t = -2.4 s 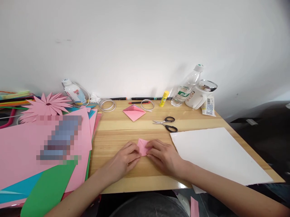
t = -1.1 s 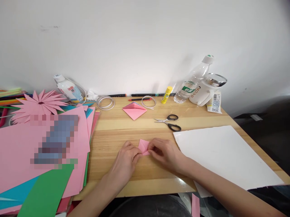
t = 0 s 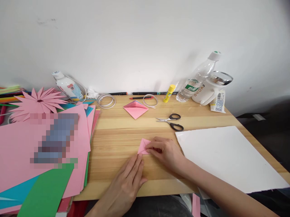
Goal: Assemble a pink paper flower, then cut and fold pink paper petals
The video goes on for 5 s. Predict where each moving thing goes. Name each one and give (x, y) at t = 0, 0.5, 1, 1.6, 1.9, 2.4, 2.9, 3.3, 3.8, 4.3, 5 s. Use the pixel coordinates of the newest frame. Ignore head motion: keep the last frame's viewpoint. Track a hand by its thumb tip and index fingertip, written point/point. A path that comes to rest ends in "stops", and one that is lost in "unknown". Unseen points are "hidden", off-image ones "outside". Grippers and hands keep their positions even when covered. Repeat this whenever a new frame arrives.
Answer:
small folded pink paper petal: (145, 146) (144, 147) (144, 147) (145, 147) (145, 147) (145, 147) (145, 147) (148, 147) (147, 146) (150, 149) (149, 145)
left hand: (145, 180)/(147, 163) (139, 178)/(147, 164) (134, 179)/(145, 167) (147, 180)/(149, 162) (148, 180)/(149, 162) (153, 178)/(151, 158) (156, 178)/(153, 157) (148, 171)/(147, 153) (150, 175)/(147, 153) (148, 177)/(150, 157) (146, 157)/(143, 153)
right hand: (149, 148)/(146, 151) (149, 149)/(146, 151) (149, 149)/(146, 151) (150, 148)/(146, 149) (152, 147)/(145, 147) (153, 147)/(145, 146) (153, 149)/(152, 152) (156, 153)/(154, 158) (154, 157)/(155, 160) (162, 163)/(160, 167) (154, 138)/(151, 138)

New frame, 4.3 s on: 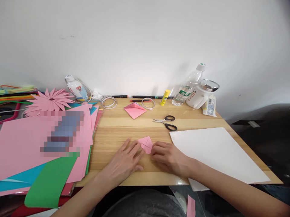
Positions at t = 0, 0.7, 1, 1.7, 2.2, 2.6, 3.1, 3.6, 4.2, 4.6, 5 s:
left hand: (143, 169)/(145, 152) (142, 151)/(140, 148) (142, 150)/(140, 146) (144, 150)/(141, 146) (144, 151)/(142, 145) (143, 150)/(142, 146) (140, 146)/(141, 146) stops
right hand: (156, 156)/(153, 160) (149, 136)/(147, 135) (149, 136)/(146, 137) (148, 137)/(143, 137) (149, 139)/(143, 136) (148, 140)/(142, 138) (149, 143)/(140, 139) (150, 142)/(140, 138) (150, 143)/(140, 142) (151, 141)/(144, 146) (150, 142)/(145, 147)

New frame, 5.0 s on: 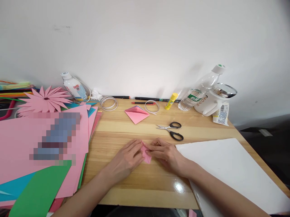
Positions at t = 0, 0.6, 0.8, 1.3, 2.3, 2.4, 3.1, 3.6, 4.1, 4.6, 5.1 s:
right hand: (153, 154)/(146, 159) (154, 154)/(148, 160) (153, 153)/(147, 157) (147, 144)/(144, 148) (147, 146)/(143, 147) (148, 145)/(142, 145) (151, 150)/(145, 149) (154, 158)/(146, 157) (153, 159)/(146, 157) (153, 159)/(146, 156) (150, 149)/(150, 151)

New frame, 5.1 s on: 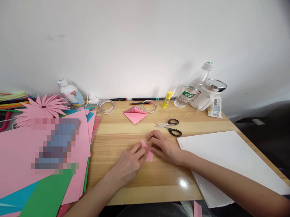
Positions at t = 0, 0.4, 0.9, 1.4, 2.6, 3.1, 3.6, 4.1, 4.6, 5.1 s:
small folded pink paper petal: (147, 150) (148, 150) (148, 151) (149, 151) (141, 136) (141, 138) (142, 141) (141, 139) (140, 128) (142, 129)
left hand: (144, 159)/(148, 156) (144, 159)/(150, 156) (144, 159)/(148, 159) (145, 159)/(149, 153) (138, 132)/(136, 138) (138, 131)/(137, 139) (140, 137)/(138, 143) (140, 134)/(136, 140) (138, 132)/(135, 139) (141, 135)/(136, 142)
right hand: (151, 147)/(151, 149) (150, 146)/(151, 147) (143, 138)/(145, 141) (146, 141)/(148, 142) (139, 136)/(140, 135) (138, 138)/(140, 136) (140, 138)/(142, 140) (144, 135)/(140, 137) (141, 132)/(143, 125) (140, 136)/(141, 125)

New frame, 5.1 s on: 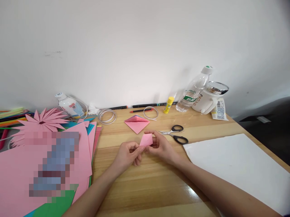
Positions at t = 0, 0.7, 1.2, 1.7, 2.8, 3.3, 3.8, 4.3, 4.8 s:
small folded pink paper petal: (146, 140) (144, 139) (148, 143) (149, 141) (142, 144) (143, 147) (143, 148) (143, 150) (143, 152)
left hand: (146, 147)/(142, 155) (144, 145)/(140, 155) (147, 151)/(144, 156) (148, 155)/(149, 152) (141, 145)/(138, 138) (142, 145)/(141, 144) (142, 146)/(142, 144) (142, 146)/(143, 146) (143, 146)/(140, 144)
right hand: (145, 149)/(145, 135) (149, 145)/(147, 135) (144, 148)/(146, 142) (146, 143)/(151, 139) (146, 145)/(147, 142) (146, 147)/(145, 143) (145, 146)/(143, 142) (146, 146)/(142, 145) (144, 147)/(143, 147)

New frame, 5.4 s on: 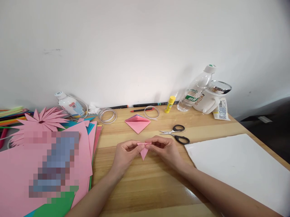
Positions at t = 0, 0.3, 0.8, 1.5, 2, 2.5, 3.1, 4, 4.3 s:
small folded pink paper petal: (144, 150) (143, 152) (145, 153) (146, 152) (146, 156) (144, 152) (143, 158) (144, 139) (144, 141)
left hand: (145, 146)/(144, 146) (146, 148)/(145, 147) (145, 148)/(146, 150) (144, 146)/(147, 148) (146, 148)/(145, 153) (146, 145)/(145, 149) (146, 149)/(143, 156) (143, 145)/(142, 137) (146, 146)/(145, 146)
right hand: (146, 147)/(145, 146) (146, 148)/(146, 149) (146, 149)/(148, 149) (147, 146)/(148, 148) (146, 149)/(150, 153) (147, 148)/(147, 147) (146, 151)/(153, 155) (148, 145)/(149, 144) (146, 148)/(148, 141)

